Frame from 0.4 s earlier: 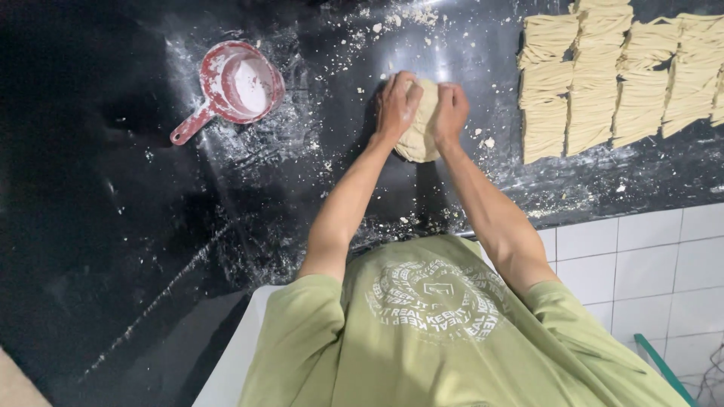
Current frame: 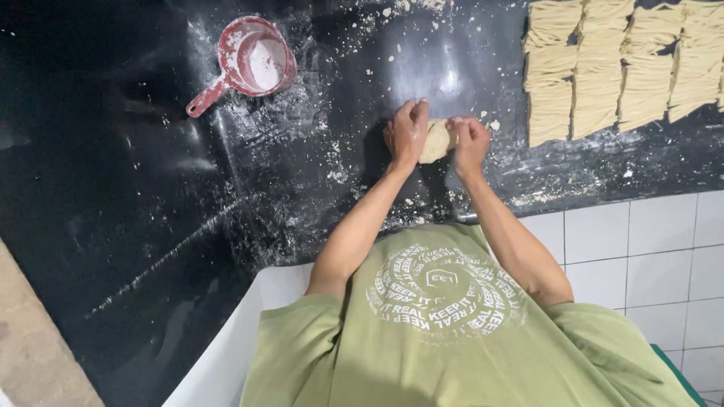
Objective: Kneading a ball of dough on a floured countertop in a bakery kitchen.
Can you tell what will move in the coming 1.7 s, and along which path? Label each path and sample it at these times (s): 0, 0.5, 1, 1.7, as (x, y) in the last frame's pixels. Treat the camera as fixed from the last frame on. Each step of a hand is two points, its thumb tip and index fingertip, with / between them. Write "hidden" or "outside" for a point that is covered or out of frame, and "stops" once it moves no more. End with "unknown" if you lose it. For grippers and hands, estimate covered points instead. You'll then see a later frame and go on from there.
pale ball of dough: (436, 139) (436, 133) (434, 116) (429, 119)
left hand: (427, 102)/(422, 116) (427, 133)/(421, 121) (428, 106)/(425, 92) (427, 103)/(425, 92)
right hand: (457, 119)/(451, 128) (440, 124)/(445, 114) (445, 97)/(446, 94) (452, 99)/(451, 98)

